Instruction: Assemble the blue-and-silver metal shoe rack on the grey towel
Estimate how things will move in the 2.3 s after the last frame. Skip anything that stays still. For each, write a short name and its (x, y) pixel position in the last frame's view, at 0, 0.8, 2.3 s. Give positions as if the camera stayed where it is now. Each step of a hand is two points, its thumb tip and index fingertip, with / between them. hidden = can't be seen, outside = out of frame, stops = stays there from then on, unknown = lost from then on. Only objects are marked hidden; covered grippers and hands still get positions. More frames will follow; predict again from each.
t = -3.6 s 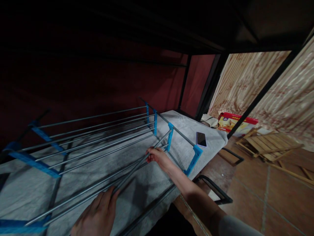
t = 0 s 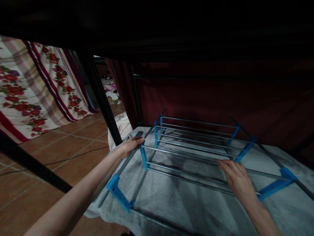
right hand: (223, 170)/(215, 161) (213, 169)/(209, 159) (163, 154)/(155, 149)

